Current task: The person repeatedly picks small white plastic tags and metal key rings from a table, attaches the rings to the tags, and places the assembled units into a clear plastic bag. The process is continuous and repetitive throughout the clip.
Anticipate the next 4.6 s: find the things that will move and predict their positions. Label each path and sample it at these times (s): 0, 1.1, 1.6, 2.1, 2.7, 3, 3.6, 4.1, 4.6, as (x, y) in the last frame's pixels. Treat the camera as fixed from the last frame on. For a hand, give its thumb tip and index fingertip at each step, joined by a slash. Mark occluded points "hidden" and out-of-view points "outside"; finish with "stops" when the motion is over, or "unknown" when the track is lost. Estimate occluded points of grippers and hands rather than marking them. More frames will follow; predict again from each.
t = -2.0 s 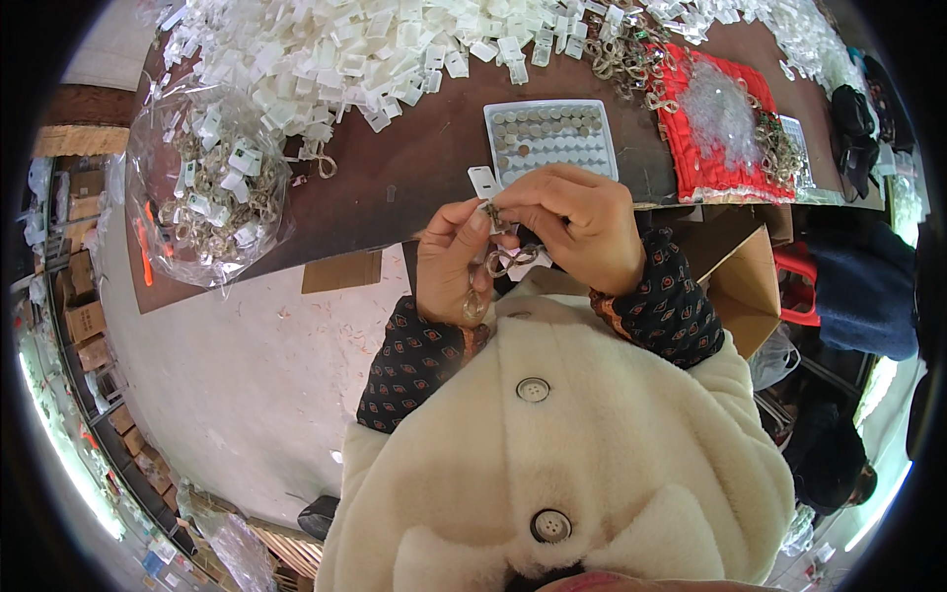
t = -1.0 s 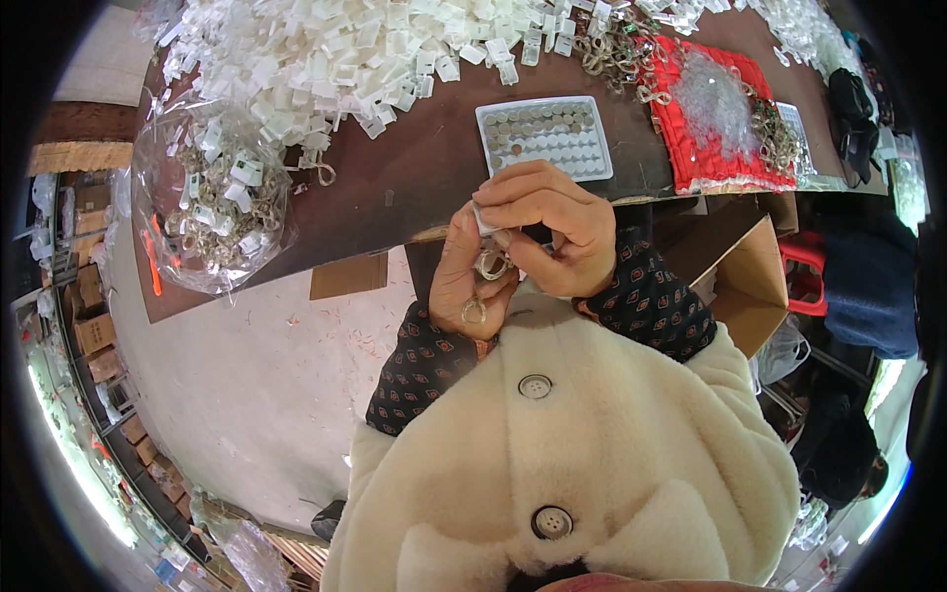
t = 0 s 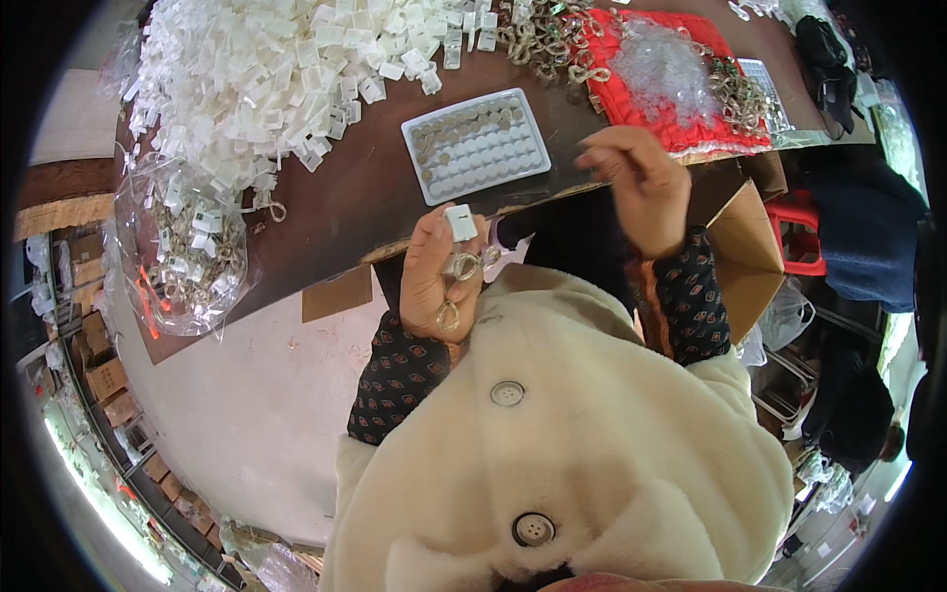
left hand: (432, 227)/(455, 210) (445, 236)/(448, 221) (469, 226)/(475, 203) (476, 215)/(469, 183) (438, 141)/(438, 116) (414, 87)/(424, 82) (463, 208)/(459, 191) (450, 237)/(433, 201) (443, 240)/(416, 203)
right hand: (593, 160)/(585, 145) (489, 240)/(496, 228) (593, 104)/(604, 88) (502, 212)/(479, 181) (533, 170)/(523, 150) (568, 158)/(560, 139) (503, 231)/(473, 222) (474, 218)/(468, 197) (470, 236)/(446, 219)

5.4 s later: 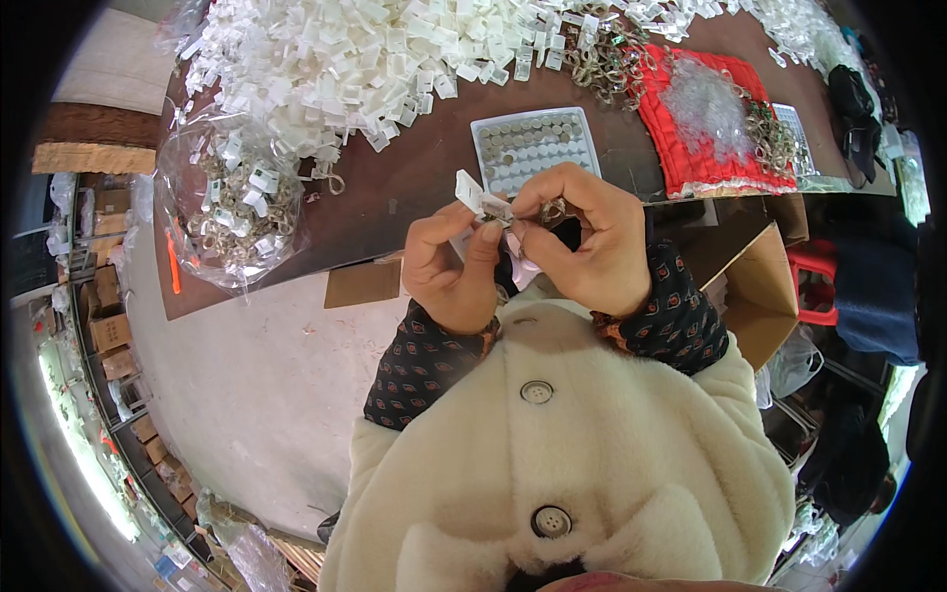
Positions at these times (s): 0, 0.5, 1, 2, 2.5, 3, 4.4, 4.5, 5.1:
white plastic tag case: (475, 195) (462, 197) (448, 205) (457, 185) (467, 181) (459, 187) (462, 172) (458, 173) (481, 197)
looped metallic wire bundle: (539, 218) (497, 257) (484, 248) (480, 244) (481, 248) (481, 238) (480, 236) (477, 237) (486, 273)
left hand: (489, 226)/(467, 218) (470, 229)/(459, 221) (450, 231)/(445, 226) (456, 222)/(451, 207) (462, 221)/(461, 209) (453, 211)/(456, 203) (464, 201)/(469, 188) (460, 200)/(467, 185) (457, 222)/(465, 211)
right hand: (528, 227)/(526, 211) (497, 245)/(494, 219) (518, 165)/(510, 151) (508, 197)/(501, 181) (498, 213)/(465, 195) (509, 164)/(486, 144) (483, 211)/(476, 192) (480, 219)/(471, 195) (485, 194)/(478, 172)

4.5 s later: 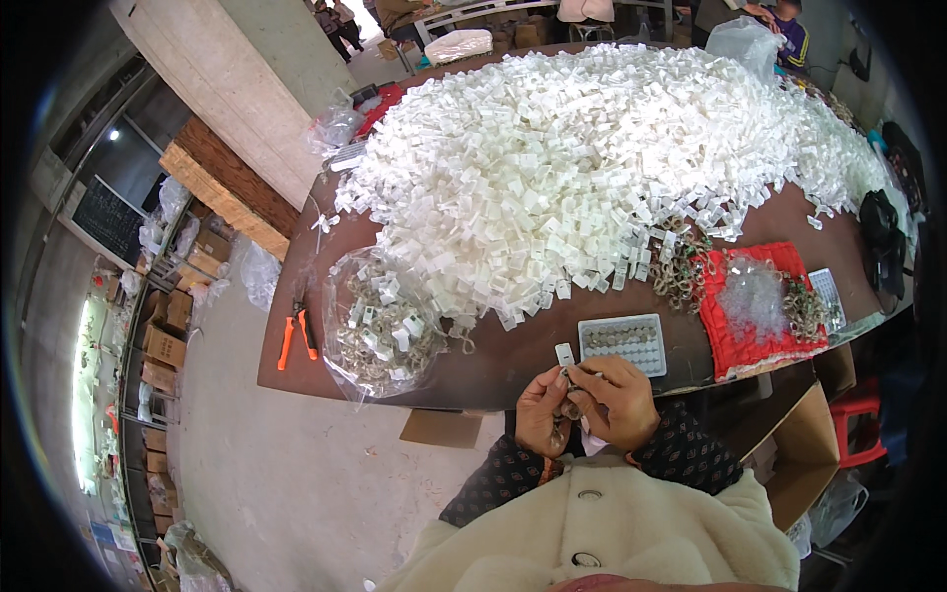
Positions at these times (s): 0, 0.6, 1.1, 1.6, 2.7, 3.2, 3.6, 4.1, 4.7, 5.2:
white plastic tag case: (565, 358) (580, 378) (579, 388) (573, 392) (607, 397) stops
looped metallic wire bundle: (568, 407) (574, 432) (576, 433) (567, 431) (594, 432) (599, 429) (599, 429) (602, 430) (602, 431) (595, 434)
left hand: (561, 377)/(567, 366) (560, 393)/(566, 387) (558, 397)/(569, 391) (554, 391)/(568, 377) (593, 398)/(602, 392) (593, 395)/(600, 391) (593, 393)/(600, 390) (596, 394)/(603, 390) (600, 393)/(606, 388) (598, 401)/(605, 395)
right hand: (577, 394)/(575, 376) (585, 376)/(582, 360) (587, 391)/(587, 376) (586, 403)/(578, 394) (725, 329)/(725, 325) (734, 335)/(734, 327) (741, 334)/(740, 326) (745, 329)/(744, 318) (749, 329)/(747, 311) (672, 363)/(671, 362)

